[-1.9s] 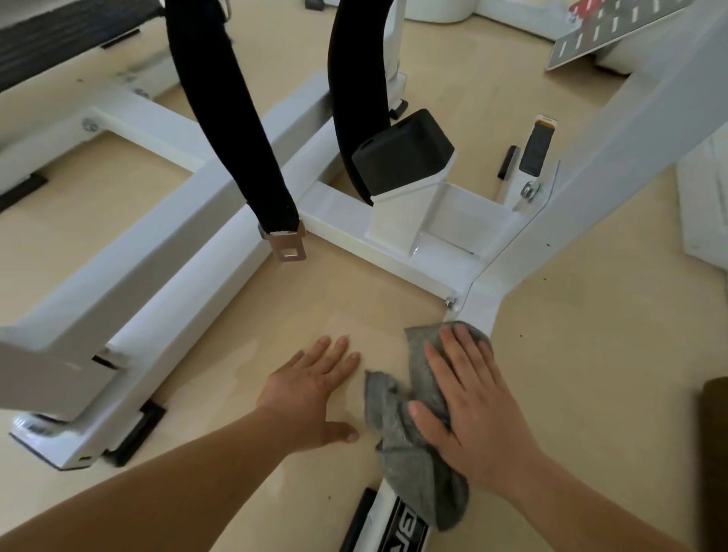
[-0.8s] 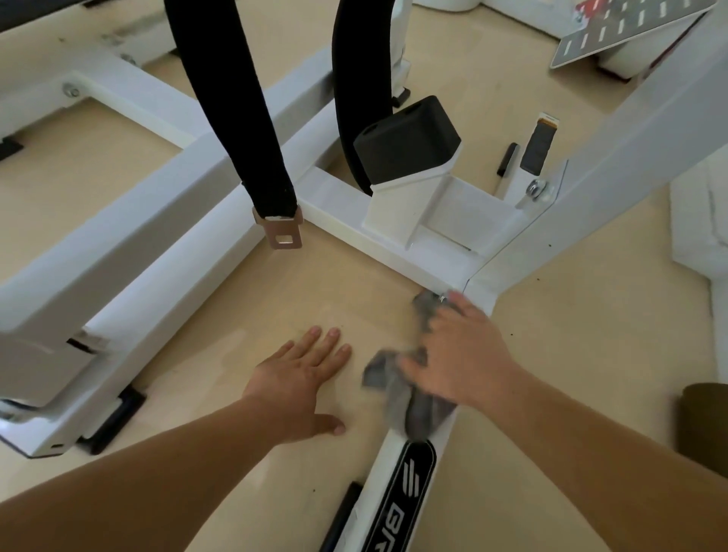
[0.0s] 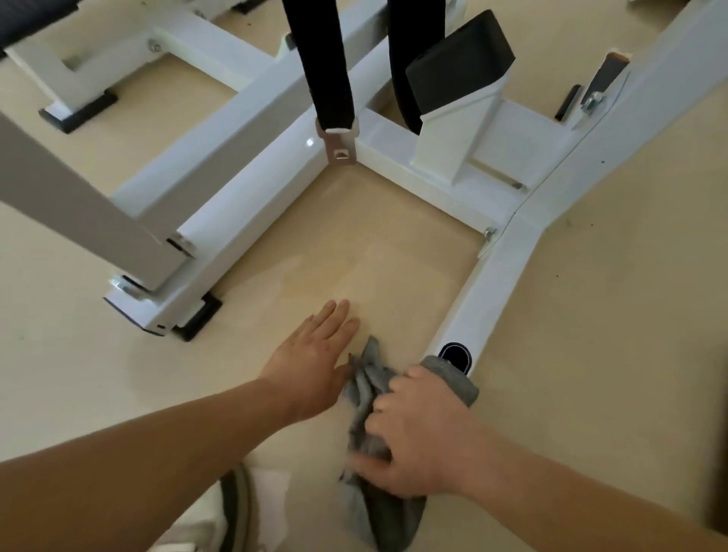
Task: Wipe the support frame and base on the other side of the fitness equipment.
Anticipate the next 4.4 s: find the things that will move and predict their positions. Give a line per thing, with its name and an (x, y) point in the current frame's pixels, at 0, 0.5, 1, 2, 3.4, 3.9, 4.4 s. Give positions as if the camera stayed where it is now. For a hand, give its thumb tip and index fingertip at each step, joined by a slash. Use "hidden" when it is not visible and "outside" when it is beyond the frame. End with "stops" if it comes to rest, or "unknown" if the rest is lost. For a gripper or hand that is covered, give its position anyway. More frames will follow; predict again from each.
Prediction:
grey cleaning cloth: (392, 430) (394, 437) (438, 349) (487, 274) (490, 284) (474, 326) (402, 474)
left hand: (353, 361)/(357, 311) (332, 397)/(333, 341) (349, 370)/(341, 318) (397, 328)/(405, 263) (401, 328)/(410, 266) (398, 324)/(402, 266) (371, 372)/(367, 335)
right hand: (350, 447)/(394, 439) (364, 436)/(405, 420) (441, 350)/(445, 303) (486, 260)/(527, 238) (466, 266)/(545, 234) (449, 309)/(520, 277) (358, 483)/(450, 416)

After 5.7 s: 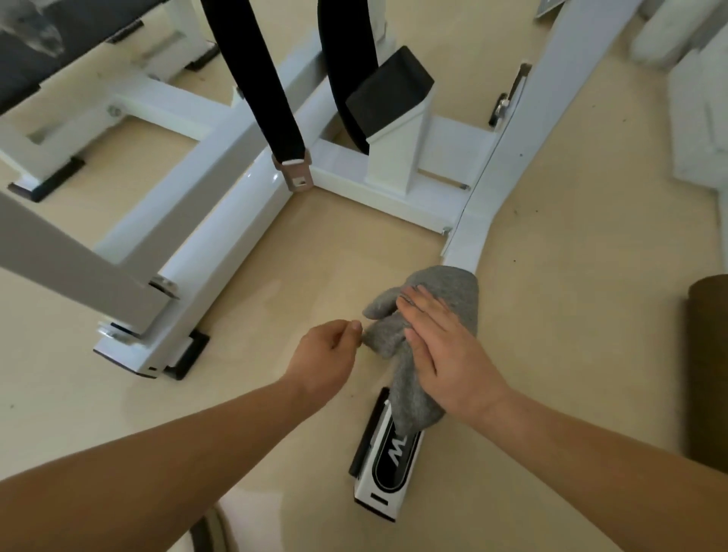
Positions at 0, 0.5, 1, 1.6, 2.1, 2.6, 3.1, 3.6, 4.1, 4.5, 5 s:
grey cleaning cloth: (421, 339) (337, 334) (134, 408) (76, 365) (106, 355) (118, 363) (123, 369) (109, 380) (243, 379) (231, 359) (201, 374)
left hand: (357, 320)/(361, 342) (323, 330)/(337, 315) (99, 401)/(106, 384) (91, 371)/outside (134, 351)/(109, 329) (119, 357)/(72, 324) (104, 337)/(77, 315) (136, 358)/(100, 329) (205, 351)/(211, 346) (179, 317)/(209, 308) (22, 277)/(71, 301)
right hand: (410, 330)/(402, 297) (332, 342)/(336, 289) (235, 343)/(240, 318) (226, 340)/(224, 313) (223, 335)/(226, 307) (244, 349)/(251, 324) (241, 351)/(252, 321) (243, 352)/(253, 322) (208, 328)/(197, 330) (193, 299)/(195, 297) (133, 325)/(171, 318)

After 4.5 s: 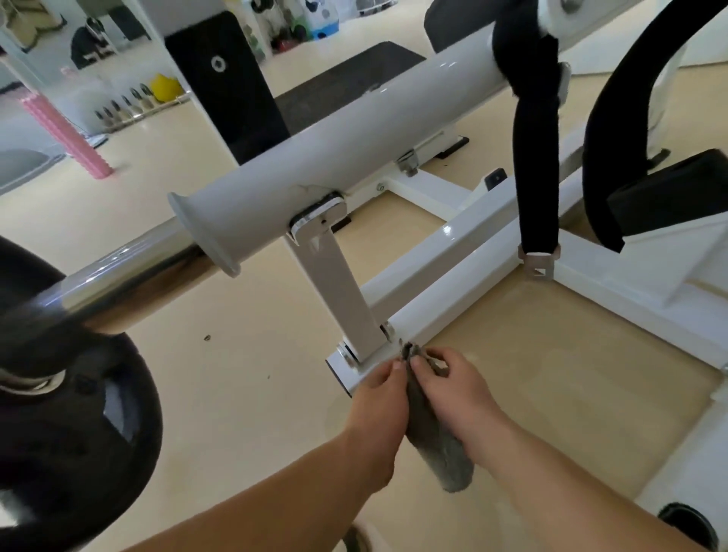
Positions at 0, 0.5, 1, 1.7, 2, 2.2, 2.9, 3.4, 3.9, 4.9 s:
grey cleaning cloth: (431, 421) (416, 428) (333, 305) (319, 279) (332, 278) (317, 276) (352, 321) (371, 340) (362, 350) (372, 366)
left hand: (402, 365)/(426, 366) (357, 318)/(364, 338) (135, 244)/(141, 169) (183, 241)/(174, 198) (181, 239)/(177, 211) (187, 242)/(177, 209) (186, 243)/(174, 214) stops
right hand: (414, 353)/(415, 351) (388, 367)/(404, 367) (340, 274)/(343, 259) (310, 281)/(337, 252) (323, 292)/(339, 261) (303, 284)/(347, 251) (348, 326)/(386, 310) (362, 323)/(386, 330) (356, 365)/(371, 357) (353, 371)/(393, 328)

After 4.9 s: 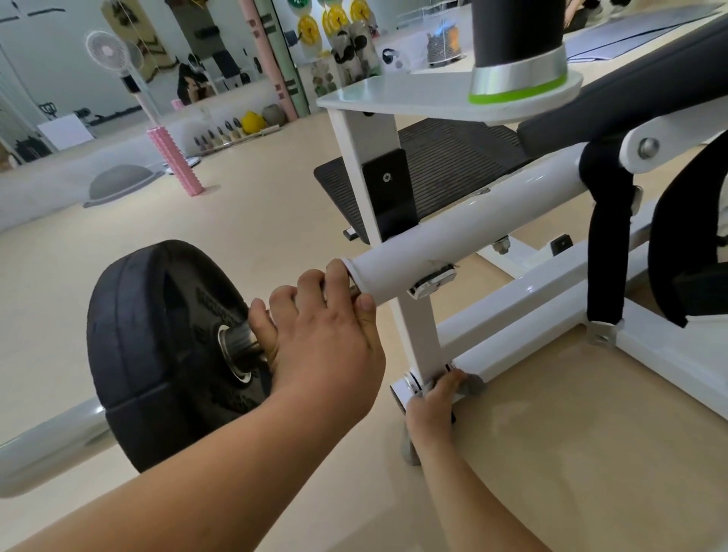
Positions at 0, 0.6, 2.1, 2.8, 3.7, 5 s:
grey cleaning cloth: (438, 398) (462, 359) (408, 248) (397, 244) (446, 221) (459, 256)
left hand: (354, 294)/(338, 270) (354, 293)/(341, 274) (323, 334)/(304, 279) (336, 292)/(310, 271) (349, 309)/(310, 266) (345, 310)/(308, 264)
right hand: (421, 400)/(459, 367) (470, 335)/(465, 316) (407, 267)/(404, 216) (385, 286)/(392, 234) (419, 260)/(440, 204) (453, 234)/(473, 187)

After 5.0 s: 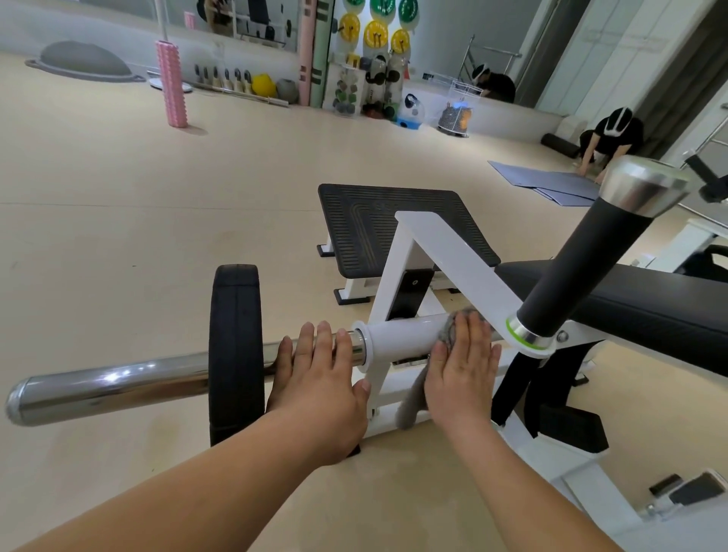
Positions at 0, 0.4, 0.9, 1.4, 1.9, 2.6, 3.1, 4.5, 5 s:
grey cleaning cloth: (438, 355) (441, 358) (461, 351) (453, 348) (501, 416) (497, 340) (491, 349) (502, 520) outside
left hand: (360, 370)/(340, 321) (361, 372)/(340, 320) (373, 378)/(358, 325) (371, 379)/(368, 325) (441, 418)/(437, 362) (470, 424)/(471, 370) (453, 399)/(465, 353) (483, 463)/(466, 428) (530, 513)/(526, 487)
right hand: (442, 342)/(463, 312) (442, 349)/(470, 319) (452, 358)/(479, 330) (438, 367)/(462, 330) (509, 438)/(504, 398) (476, 341)/(486, 312) (455, 366)/(457, 321) (514, 457)/(504, 459) (574, 519)/(558, 514)

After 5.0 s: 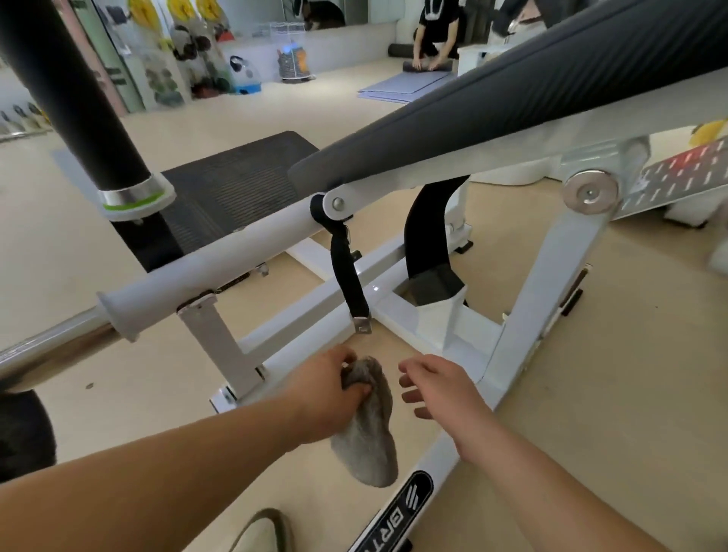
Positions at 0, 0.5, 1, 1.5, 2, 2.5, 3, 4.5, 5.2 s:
grey cleaning cloth: (366, 421) (294, 322) (268, 328) (281, 321) (281, 323) (297, 311) (308, 304) (325, 291) (336, 290)
black strap with metal buckle: (344, 264) (344, 264) (344, 264) (348, 265) (364, 253) (355, 256) (354, 255) (358, 247) (357, 247)
left hand: (366, 378)/(362, 358) (287, 327)/(305, 306) (291, 344)/(285, 312) (292, 340)/(292, 306) (295, 340)/(289, 309) (299, 337)/(304, 294) (319, 315)/(308, 285) (339, 308)/(335, 284) (339, 304)/(336, 275)
right hand: (409, 360)/(394, 365) (376, 371)/(370, 378) (361, 333)/(371, 314) (376, 328)/(377, 336) (407, 304)/(405, 311) (391, 305)/(390, 312) (387, 306)/(384, 313) (400, 295)/(398, 305) (402, 285)/(402, 297)

